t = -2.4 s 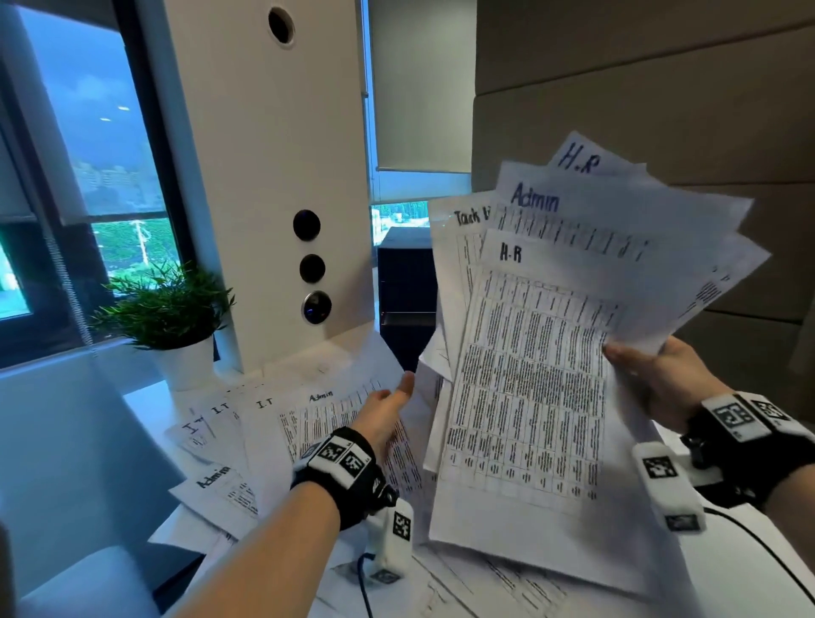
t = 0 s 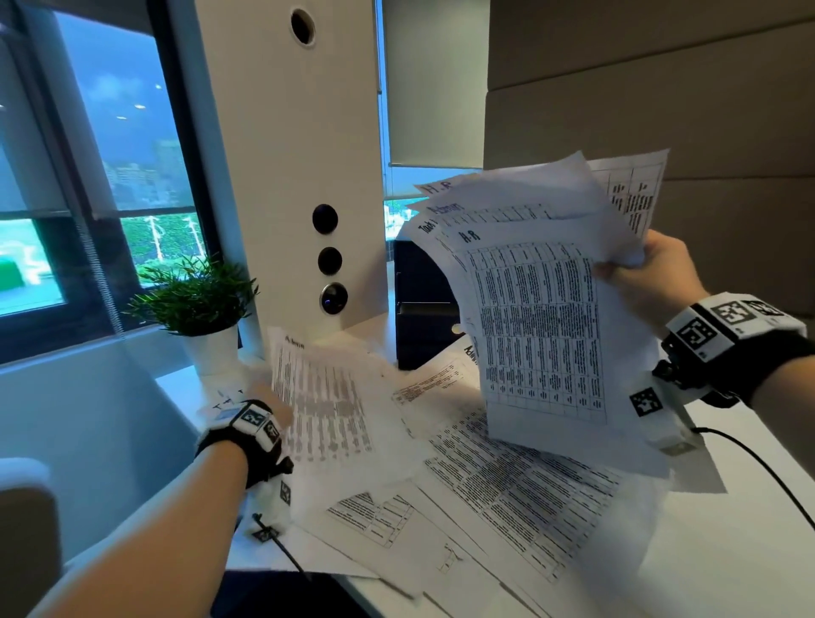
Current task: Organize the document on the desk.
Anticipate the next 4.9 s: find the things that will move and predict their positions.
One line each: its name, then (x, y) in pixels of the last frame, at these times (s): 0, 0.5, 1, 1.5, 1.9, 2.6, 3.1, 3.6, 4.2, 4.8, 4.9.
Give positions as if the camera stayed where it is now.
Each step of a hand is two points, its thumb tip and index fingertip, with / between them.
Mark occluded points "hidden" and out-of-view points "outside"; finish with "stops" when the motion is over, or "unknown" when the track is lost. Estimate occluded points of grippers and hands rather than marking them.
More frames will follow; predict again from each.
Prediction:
stack of printed documents: (548, 319) (482, 254) (483, 289) (497, 307) (492, 329) (490, 284) (492, 334) (493, 335) (464, 302) (474, 285) (482, 285)
printed sheet headed Admin: (329, 410) (332, 321) (378, 335) (392, 362) hidden hidden hidden hidden hidden hidden hidden
left hand: (287, 413)/(273, 409) (324, 346)/(315, 334) (359, 320)/(354, 309) (397, 337)/(399, 328) (407, 325)/(422, 330) (436, 309)/(417, 284) (441, 327)/(425, 309) (454, 316)/(423, 300) (409, 304)/(371, 311) (421, 278)/(413, 266) (420, 279)/(411, 267)
right hand: (595, 266)/(594, 242) (537, 225)/(551, 207) (533, 253)/(532, 234) (551, 258)/(559, 247) (546, 316)/(549, 303) (536, 269)/(572, 243) (542, 302)/(556, 274) (525, 308)/(540, 279) (552, 331)/(541, 329) (556, 270)/(531, 269) (545, 263)/(529, 260)

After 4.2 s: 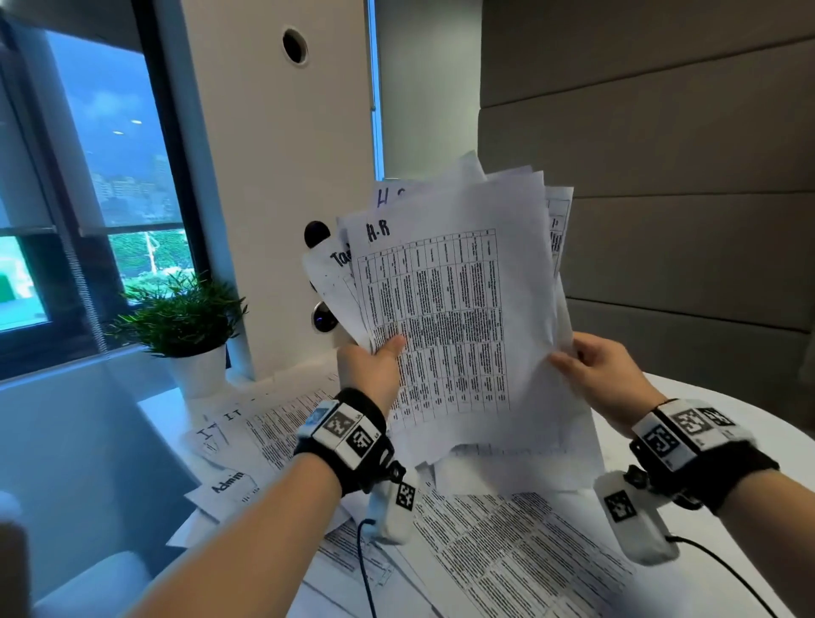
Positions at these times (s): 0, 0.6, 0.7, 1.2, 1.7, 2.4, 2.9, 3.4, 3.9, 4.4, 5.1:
stack of printed documents: (458, 325) (468, 309) (476, 309) (425, 355) (463, 354) (464, 359) (470, 366) (424, 394) (394, 379) (388, 403) (375, 452)
bunch of printed sheets headed IT: (509, 548) (509, 548) (509, 548) (509, 548) (509, 548) (509, 548) (509, 548) (509, 548) (509, 548) (539, 524) (566, 573)
left hand: (401, 327)/(362, 334) (414, 301)/(404, 289) (413, 302)/(403, 290) (377, 329)/(360, 323) (422, 338)/(392, 324) (403, 336)/(391, 325) (430, 341)/(396, 316) (362, 381)/(356, 367) (333, 379)/(329, 373) (323, 402)/(317, 400) (310, 438)/(299, 436)
right hand: (549, 354)/(539, 352) (552, 293)/(527, 293) (542, 287)/(525, 282) (474, 399)/(477, 334) (499, 351)/(509, 328) (545, 336)/(545, 340) (536, 321)/(557, 289) (527, 485)/(543, 418) (550, 507)/(559, 459) (554, 509)/(592, 482) (600, 514)/(604, 507)

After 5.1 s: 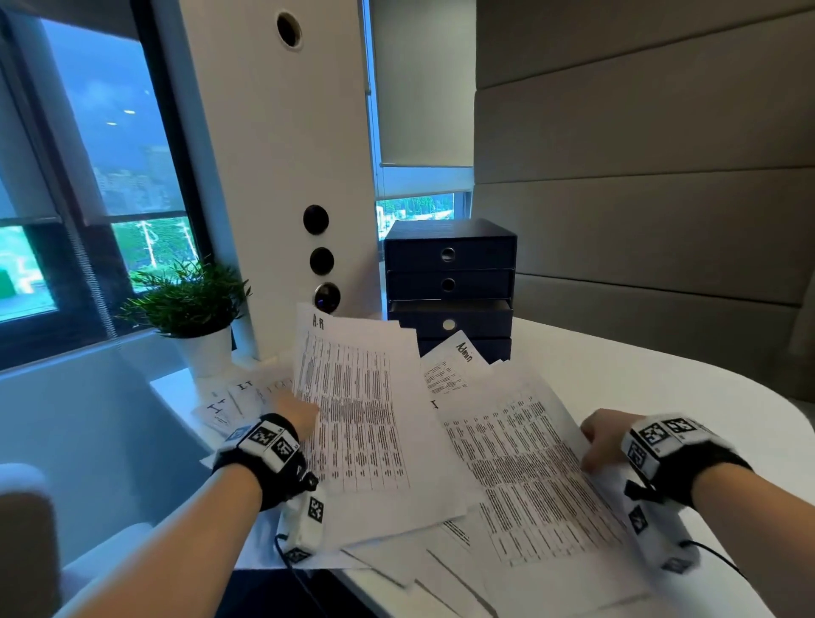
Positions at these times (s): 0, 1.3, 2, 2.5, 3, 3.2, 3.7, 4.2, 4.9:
stack of printed documents: (376, 420) (403, 435) (447, 443) (391, 355) (394, 352) (392, 351) (408, 362) (421, 362) (421, 371)
bunch of printed sheets headed IT: (528, 474) (548, 368) (537, 370) (568, 339) (521, 340) (510, 304) (508, 311) (488, 318) (467, 323)
left hand: (314, 408)/(304, 407) (347, 409)/(337, 410) (385, 415)/(383, 409) (338, 361)/(324, 348) (341, 360)/(334, 345) (343, 357)/(335, 339) (353, 357)/(345, 335) (366, 357)/(358, 340) (363, 360)/(356, 355)
right hand: (585, 469)/(590, 464) (612, 383)/(606, 381) (588, 410)/(582, 405) (623, 385)/(612, 378) (597, 364)/(577, 322) (600, 358)/(570, 336) (566, 361)/(548, 339) (530, 362)/(527, 339) (533, 368)/(532, 357)

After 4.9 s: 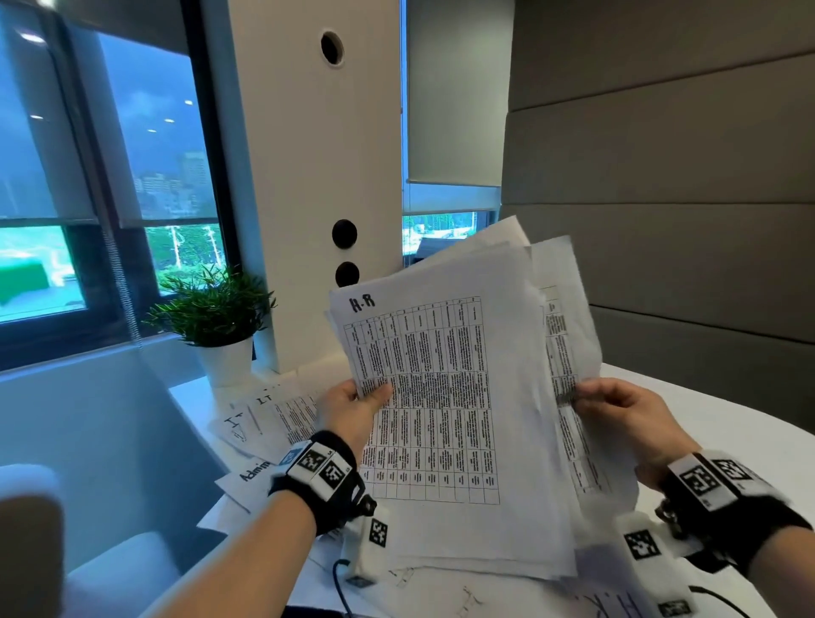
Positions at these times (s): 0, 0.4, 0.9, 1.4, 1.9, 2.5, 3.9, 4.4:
stack of printed documents: (452, 401) (455, 411) (469, 396) (518, 393) (533, 407) (566, 373) (563, 409) (554, 410)
printed sheet headed Admin: (299, 414) (299, 414) (299, 414) (371, 414) (354, 419) (473, 372) (506, 373) (533, 382)
left hand: (391, 385)/(383, 379) (395, 390)/(390, 385) (404, 377)/(394, 376) (343, 402)/(302, 373) (333, 370)/(333, 350) (438, 413)/(434, 406) (436, 407)/(390, 352) (433, 388)/(408, 376)
right hand: (574, 407)/(575, 396) (551, 386)/(548, 385) (532, 397)/(540, 371) (579, 397)/(591, 381) (594, 406)/(606, 386) (613, 388)/(623, 375) (603, 406)/(608, 395) (600, 402)/(605, 389)

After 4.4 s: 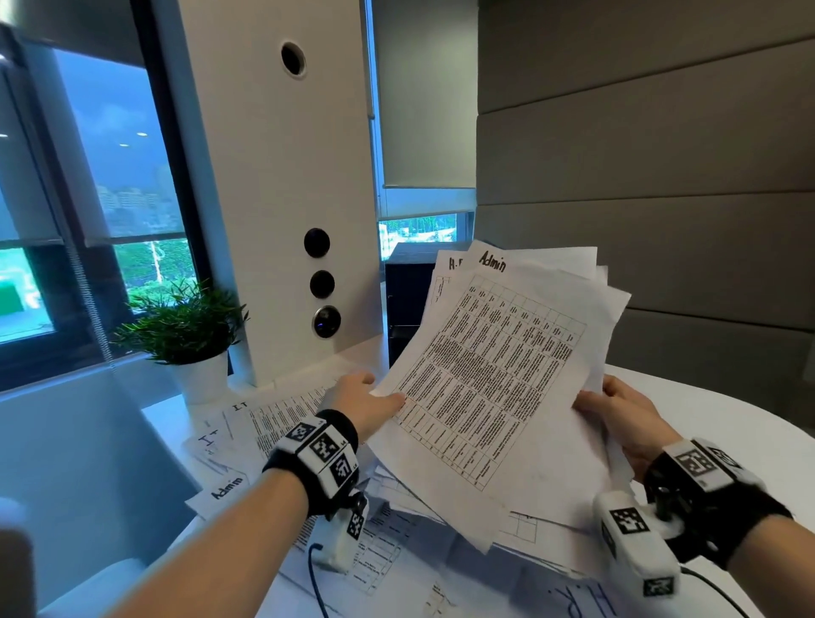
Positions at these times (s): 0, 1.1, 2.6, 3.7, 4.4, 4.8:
stack of printed documents: (522, 408) (469, 398) (435, 386) (465, 293) (488, 371) (485, 372)
printed sheet headed Admin: (494, 382) (449, 398) (414, 374) hidden hidden hidden
printed sheet headed Admin: hidden hidden (582, 412) (465, 293) (488, 371) (485, 372)
left hand: (403, 394)/(379, 383) (389, 391)/(389, 385) (370, 390)/(358, 391) (414, 328)/(386, 323) (446, 358)/(403, 328) (442, 377)/(431, 371)
right hand: (565, 397)/(570, 385) (547, 396)/(554, 374) (593, 366)/(567, 363) (516, 348)/(513, 322) (531, 353)/(551, 321) (516, 371)/(518, 350)

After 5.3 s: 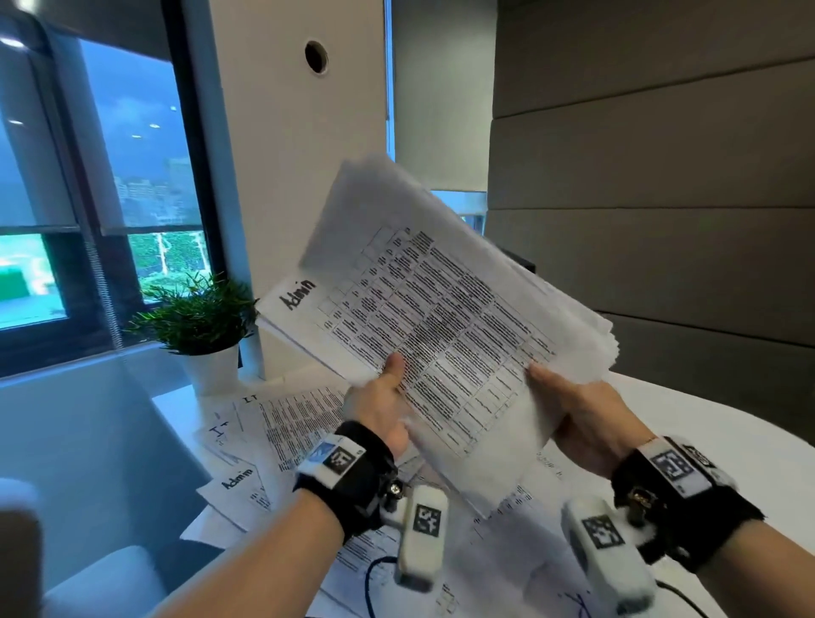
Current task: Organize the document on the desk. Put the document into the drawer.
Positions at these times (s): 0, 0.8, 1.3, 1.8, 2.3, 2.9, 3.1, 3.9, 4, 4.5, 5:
stack of printed documents: (439, 331) (476, 417) (464, 437) (471, 319) (485, 374) (495, 299) (504, 282) (456, 290) (447, 302) (453, 282) (464, 290)
printed sheet headed Admin: (439, 331) (476, 417) (464, 437) (471, 319) (485, 374) (495, 299) (504, 279) (456, 287) (447, 299) hidden hidden
left hand: (404, 348)/(410, 370) (399, 385)/(384, 370) (393, 383)/(401, 372) (401, 340)/(364, 324) (433, 423)/(431, 398) (426, 324)/(433, 328) (425, 295)/(435, 300) (372, 313)/(374, 319) (367, 311)/(365, 320) (352, 271)/(359, 268) (376, 286)/(387, 282)
right hand: (529, 369)/(524, 358) (564, 383)/(575, 356) (527, 390)/(516, 356) (547, 336)/(568, 352) (510, 448)/(508, 416) (566, 325)/(562, 332) (570, 298)/(571, 304) (496, 298)/(494, 292) (502, 276)/(508, 272) (524, 304)/(517, 300) (514, 304)/(507, 293)

